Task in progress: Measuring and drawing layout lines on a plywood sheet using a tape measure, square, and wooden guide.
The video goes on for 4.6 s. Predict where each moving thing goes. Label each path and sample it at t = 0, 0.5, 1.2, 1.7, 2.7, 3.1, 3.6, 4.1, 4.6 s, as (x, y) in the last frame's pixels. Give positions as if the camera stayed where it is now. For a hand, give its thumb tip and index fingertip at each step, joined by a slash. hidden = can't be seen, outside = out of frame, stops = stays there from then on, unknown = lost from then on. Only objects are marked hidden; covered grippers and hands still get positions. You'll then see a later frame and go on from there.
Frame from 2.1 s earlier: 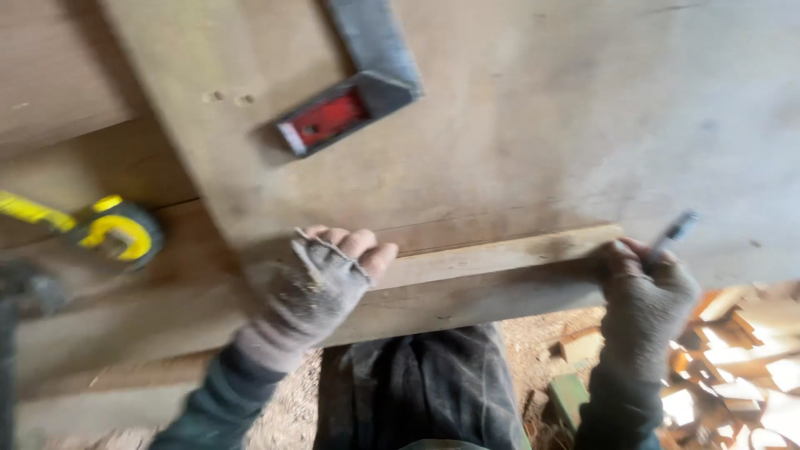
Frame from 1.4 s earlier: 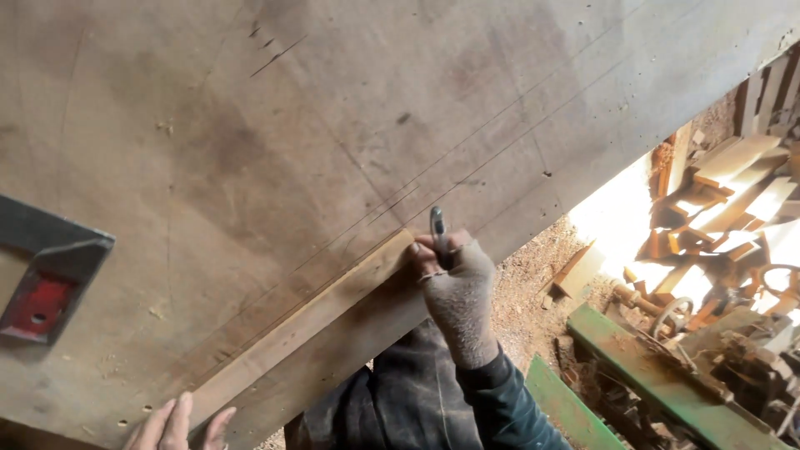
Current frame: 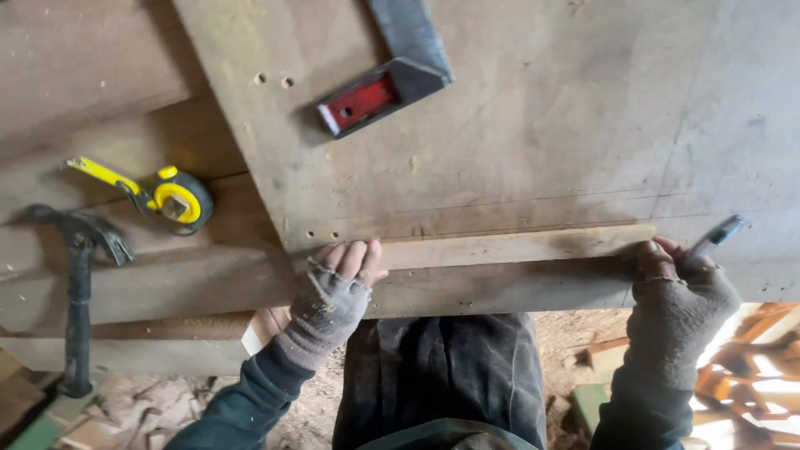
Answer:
short tapered wooden strip: (481, 249) (449, 249) (442, 247) (437, 248) (427, 247) (430, 246) stops
pen: (710, 243) (496, 312) (493, 284) (487, 284) (478, 281) (480, 278) (482, 283) stops
right hand: (652, 248)/(651, 244) (463, 294)/(456, 276) (440, 255)/(432, 242) (438, 253)/(429, 244) (425, 253)/(415, 246) (423, 243)/(431, 234) (429, 255)/(421, 246) (430, 255)/(419, 248) (437, 252)/(427, 244)

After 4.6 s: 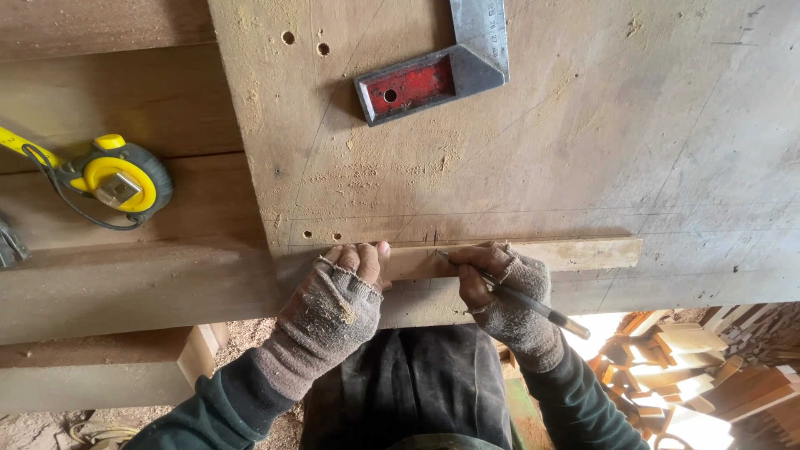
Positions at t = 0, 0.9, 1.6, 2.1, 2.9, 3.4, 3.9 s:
short tapered wooden strip: (448, 257) (463, 258) (609, 316) (729, 285) (703, 263) (686, 252) (787, 135)
pen: (519, 297) (514, 361) (704, 390) outside (789, 264) (788, 252) (776, 323)
left hand: (382, 285)/(378, 254) (389, 273)/(385, 242) (497, 319)/(503, 292) (646, 298)/(651, 269) (625, 281)/(643, 252) (603, 262)/(626, 242) (779, 329)/(771, 319)
right hand: (463, 266)/(450, 257) (483, 311)/(472, 303) (649, 361)/(696, 366) (788, 309)/outside (748, 259)/(772, 246) (736, 251)/(758, 242) (764, 259)/(763, 270)

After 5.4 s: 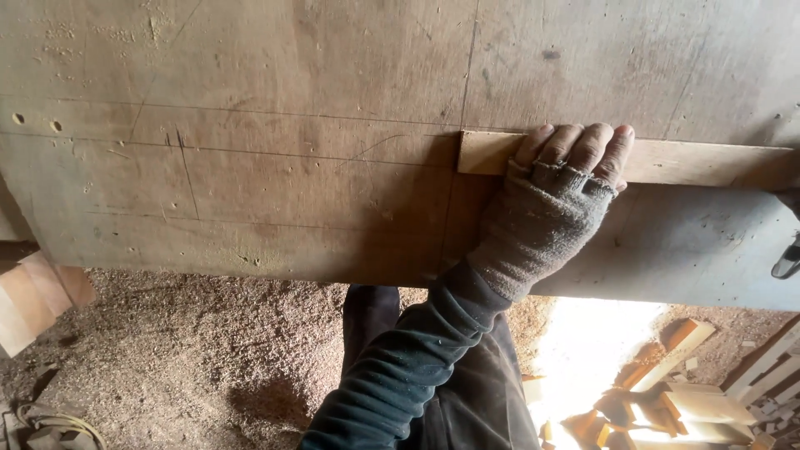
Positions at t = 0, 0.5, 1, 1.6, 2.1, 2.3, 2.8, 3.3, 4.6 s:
short tapered wooden strip: (650, 161) (645, 159) (647, 160) (758, 162) (751, 157) (748, 154) (747, 152) (761, 149) (751, 154)
pen: hidden hidden (787, 257) outside outside outside outside outside outside
left hand: (629, 169)/(626, 130) (623, 163)/(621, 129) (620, 173)/(627, 128) (651, 182)/(648, 137) (636, 179)/(640, 138) stops

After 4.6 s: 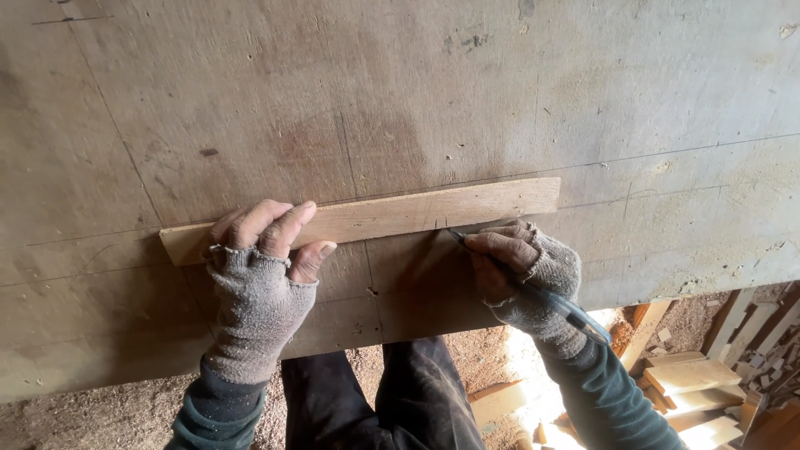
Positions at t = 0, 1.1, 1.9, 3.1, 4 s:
short tapered wooden strip: (365, 219) (264, 55) stops
metal try square with red handle: hidden outside (363, 311) (405, 255) (414, 267)
pen: (538, 291) hidden (412, 420) (452, 377) hidden
left hand: (330, 242)/(310, 207) outside (347, 426)/(333, 385) (390, 378)/(416, 318) (388, 380)/(430, 320)
right hand: (479, 258)/(472, 244) (392, 369)/(383, 350) (367, 408)/(356, 391) (414, 362)/(400, 340) unknown

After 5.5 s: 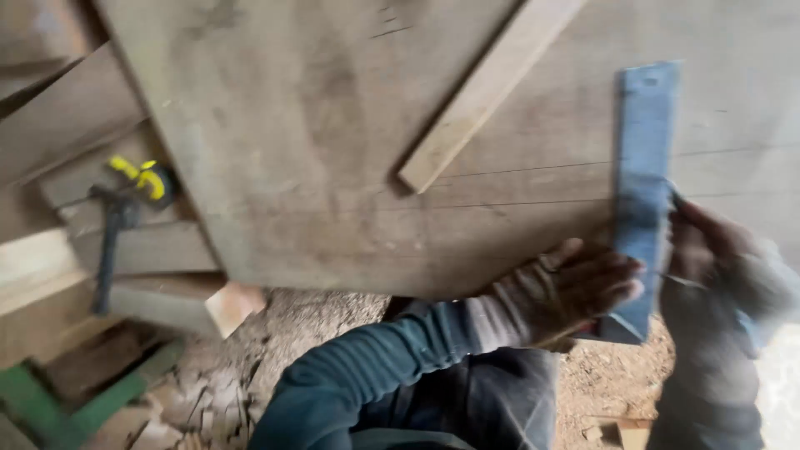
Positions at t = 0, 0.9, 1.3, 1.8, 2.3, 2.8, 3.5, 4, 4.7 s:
metal try square with red handle: (641, 206) (621, 203) (623, 195) (623, 189) (623, 186) (604, 211) (539, 289) outside (92, 249)
pen: (725, 281) (761, 351) (762, 336) (756, 312) (755, 308) outside (560, 442) outside (463, 90)
left hand: (586, 324)/(631, 287) (588, 339)/(639, 301) (607, 340)/(653, 304) (609, 343)/(656, 305) (607, 341)/(651, 307) (580, 342)/(602, 305) (481, 410)/(482, 373) (453, 310)/(431, 251) (123, 281)/(147, 278)
right hand: (686, 217)/(672, 207) (731, 294)/(742, 275) (743, 291)/(741, 261) (734, 259)/(733, 231) (728, 241)/(725, 219) (790, 356)/(796, 324) (533, 408)/(545, 388) outside (436, 121)/(513, 99)

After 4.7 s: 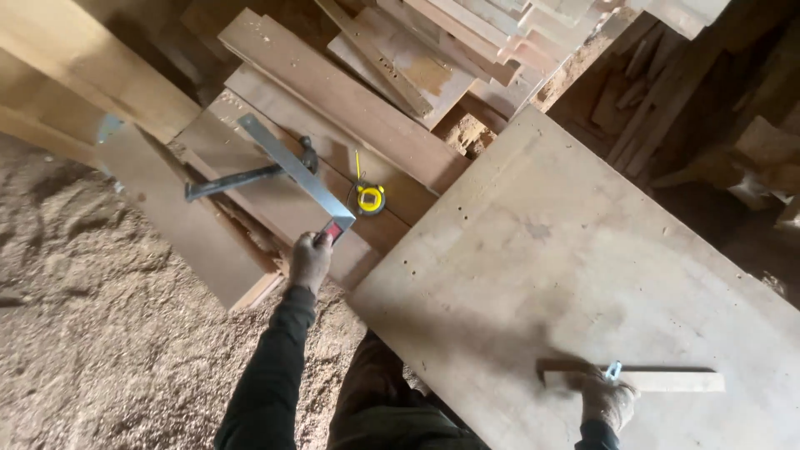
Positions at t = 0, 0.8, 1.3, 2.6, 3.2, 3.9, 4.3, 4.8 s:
short tapered wooden strip: (635, 380) (372, 165) (353, 138) stops
metal try square with red handle: (306, 181) (322, 156) stops
pen: (612, 373) (390, 169) (451, 100) outside outside outside outside outside
long wooden stick with nails: (375, 56) (375, 56) (377, 58) (461, 280) (457, 272) (495, 272) (556, 293) (454, 320)
left hand: (328, 235)/(329, 243) (296, 225)/(289, 227) (260, 291)/(262, 295) (534, 388)/(519, 386) (531, 436)/(515, 388) (536, 290)/(550, 263) (626, 363)/(629, 334) (510, 372)/(510, 350)
right hand: (594, 371)/(624, 395) (382, 172)/(391, 157) (421, 110)/(430, 106) outside outside outside outside outside

